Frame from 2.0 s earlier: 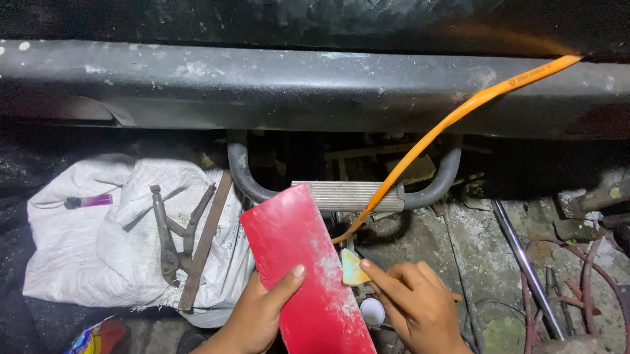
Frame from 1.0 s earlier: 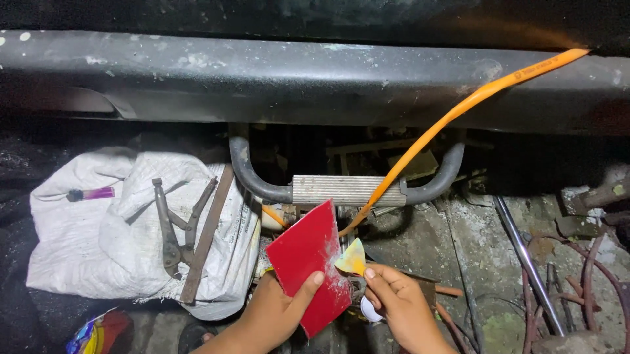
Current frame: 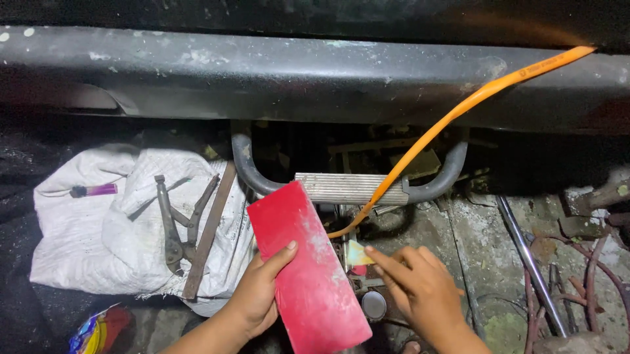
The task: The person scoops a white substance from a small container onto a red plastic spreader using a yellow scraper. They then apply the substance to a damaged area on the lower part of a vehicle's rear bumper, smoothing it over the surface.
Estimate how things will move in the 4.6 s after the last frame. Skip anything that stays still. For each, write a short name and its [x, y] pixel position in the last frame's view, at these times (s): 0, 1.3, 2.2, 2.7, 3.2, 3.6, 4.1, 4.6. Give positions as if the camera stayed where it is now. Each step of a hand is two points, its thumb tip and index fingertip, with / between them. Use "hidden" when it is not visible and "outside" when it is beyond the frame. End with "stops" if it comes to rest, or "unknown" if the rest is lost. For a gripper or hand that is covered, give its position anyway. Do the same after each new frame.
red plastic spreader: [308, 269] [314, 271] [313, 265] [310, 255] [307, 258] [308, 258] [274, 224] [282, 240]
yellow scraper: [359, 256] [348, 268] [355, 263] [363, 250] [350, 249] [344, 252] [287, 228] [293, 245]
left hand: [294, 245]/[302, 236] [307, 256]/[314, 242] [321, 264]/[325, 268] [319, 258]/[325, 256] [313, 254]/[317, 256] [318, 254]/[322, 245] [287, 226]/[281, 218] [294, 245]/[291, 237]
right hand: [381, 271]/[368, 248] [370, 281]/[358, 256] [370, 272]/[364, 270] [377, 267]/[370, 254] [364, 273]/[355, 261] [351, 274]/[343, 262] [371, 263]/[376, 259] [374, 322]/[385, 285]

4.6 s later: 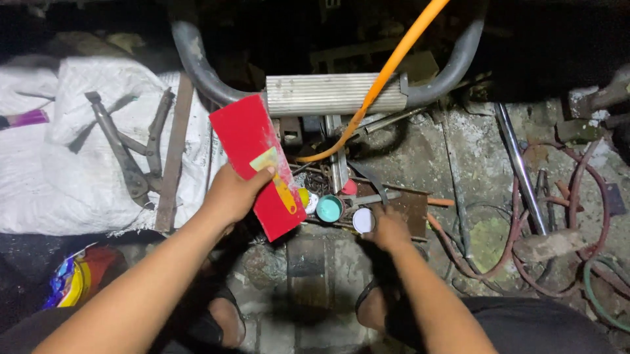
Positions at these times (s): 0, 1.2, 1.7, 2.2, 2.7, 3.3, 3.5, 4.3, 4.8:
red plastic spreader: [258, 165] [256, 169] [259, 171] [259, 174] [258, 175] [258, 178] stops
yellow scraper: [271, 170] [270, 173] [269, 174] [269, 176] [270, 177] [269, 181] stops
white round lid: [363, 220] [328, 206] [323, 209] [322, 210] [325, 209] [325, 212] [331, 211] [354, 204] [353, 204]
small container of teal putty: [329, 208] [329, 208] [329, 208] [329, 208] [329, 208] [326, 214] [332, 213] [354, 206] [355, 204]
left hand: [271, 170]/[268, 162] [271, 170]/[266, 164] [271, 171]/[268, 166] [271, 174]/[268, 168] [270, 175]/[268, 172] [271, 180]/[268, 174] [272, 180]/[269, 174] [274, 179]/[270, 174] [274, 184]/[271, 179]
right hand: [364, 240]/[374, 205] [327, 223]/[329, 201] [325, 226]/[324, 203] [319, 225]/[317, 198] [311, 225]/[318, 196] [322, 225]/[318, 197] [326, 223]/[329, 194] [339, 208]/[357, 186] [340, 218]/[355, 186]

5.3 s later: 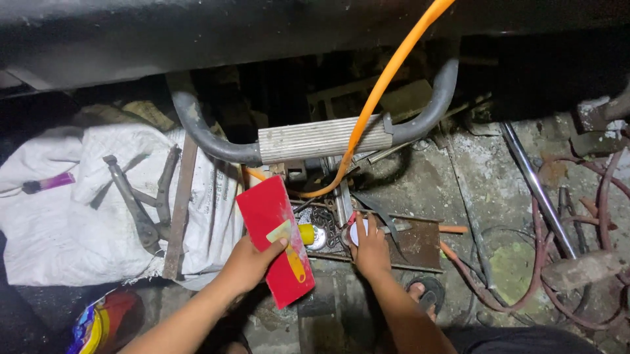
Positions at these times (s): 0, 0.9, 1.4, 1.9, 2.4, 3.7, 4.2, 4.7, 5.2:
red plastic spreader: [276, 240] [293, 235] [311, 238] [319, 244] [311, 278] [244, 287] [293, 302] [277, 285] [274, 288]
yellow scraper: [283, 239] [304, 233] [346, 222] [403, 259] [382, 283] [346, 290] [335, 292] [350, 275] [333, 284]
left hand: [285, 240]/[284, 233] [303, 236]/[304, 234] [305, 230]/[326, 244] [322, 245]/[328, 233] [318, 281]/[327, 278] [251, 298]/[272, 296] [297, 307]/[309, 297] [277, 286]/[292, 281] [276, 289]/[292, 288]
right hand: [354, 246]/[359, 214] [321, 244]/[327, 243] [365, 235]/[367, 236] [431, 293]/[417, 260] [408, 318]/[397, 281] [369, 301]/[360, 291] [354, 304]/[343, 287] [364, 298]/[360, 269] [346, 306]/[338, 282]

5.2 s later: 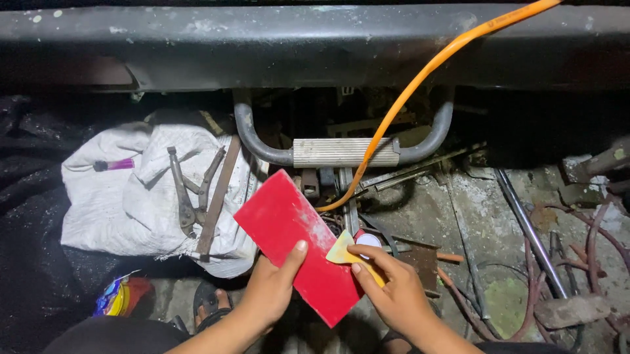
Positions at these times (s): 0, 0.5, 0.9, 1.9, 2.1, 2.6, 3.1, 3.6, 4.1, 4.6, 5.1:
red plastic spreader: [299, 247] [317, 260] [288, 228] [290, 236] [291, 237] [325, 273] [295, 238] [315, 263] [303, 249] [287, 235] [308, 256]
yellow scraper: [345, 252] [363, 231] [355, 261] [347, 257] [344, 256] [349, 238] [350, 258] [350, 255] [372, 232] [344, 250] [338, 247]
left hand: [303, 244]/[312, 251] [318, 259]/[327, 261] [295, 230]/[301, 233] [294, 235]/[304, 249] [295, 235]/[304, 245] [329, 275]/[337, 269] [299, 240]/[305, 242] [320, 264]/[327, 265] [303, 242]/[311, 248] [290, 232]/[297, 236] [312, 255]/[320, 259]
right hand: [356, 268]/[349, 253] [371, 253]/[367, 231] [367, 267]/[366, 275] [362, 275]/[353, 254] [360, 274]/[349, 253] [363, 259]/[356, 234] [362, 261]/[363, 268] [361, 257]/[359, 264] [387, 250]/[382, 235] [364, 271]/[349, 249] [357, 269]/[343, 246]

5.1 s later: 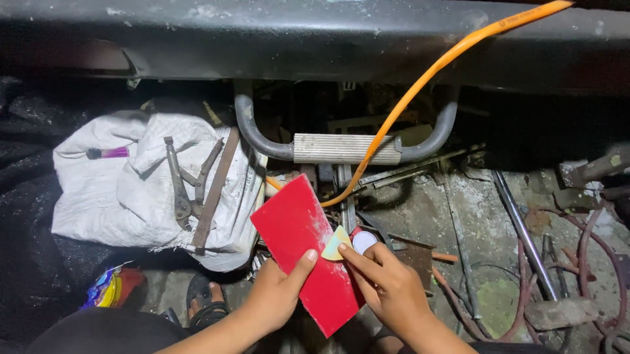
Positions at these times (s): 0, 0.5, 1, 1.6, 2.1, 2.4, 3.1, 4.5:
red plastic spreader: [308, 255] [340, 292] [286, 225] [313, 246] [292, 194] [286, 135] [277, 36] [263, 32]
yellow scraper: [339, 246] [345, 221] [349, 243] [339, 233] [395, 164] [392, 141] outside outside
left hand: [312, 254]/[320, 258] [345, 291]/[354, 292] [289, 222]/[299, 236] [323, 257]/[327, 246] [285, 186]/[287, 191] [280, 125]/[294, 123] [276, 41]/[312, 60] [265, 35]/[299, 54]
right hand: [356, 269]/[343, 245] [361, 246]/[351, 222] [366, 266]/[356, 242] [354, 256]/[343, 230] [407, 187]/[398, 169] [399, 161]/[400, 148] outside/[405, 2] outside

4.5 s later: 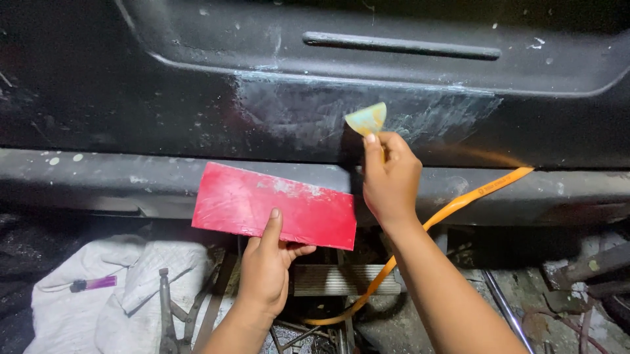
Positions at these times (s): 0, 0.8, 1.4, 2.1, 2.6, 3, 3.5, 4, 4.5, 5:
red plastic spreader: [275, 206] [317, 273] [321, 345] [299, 350] outside outside outside outside outside outside
yellow scraper: [368, 122] [415, 306] [400, 349] outside outside outside outside outside outside outside
left hand: [276, 211]/[306, 224] [317, 270]/[319, 260] [324, 341]/[326, 337] [304, 344]/[307, 336] outside outside outside outside/[308, 348] outside outside
right hand: [371, 138]/[365, 149] [422, 321]/[418, 342] outside/[408, 342] outside outside outside outside outside outside outside

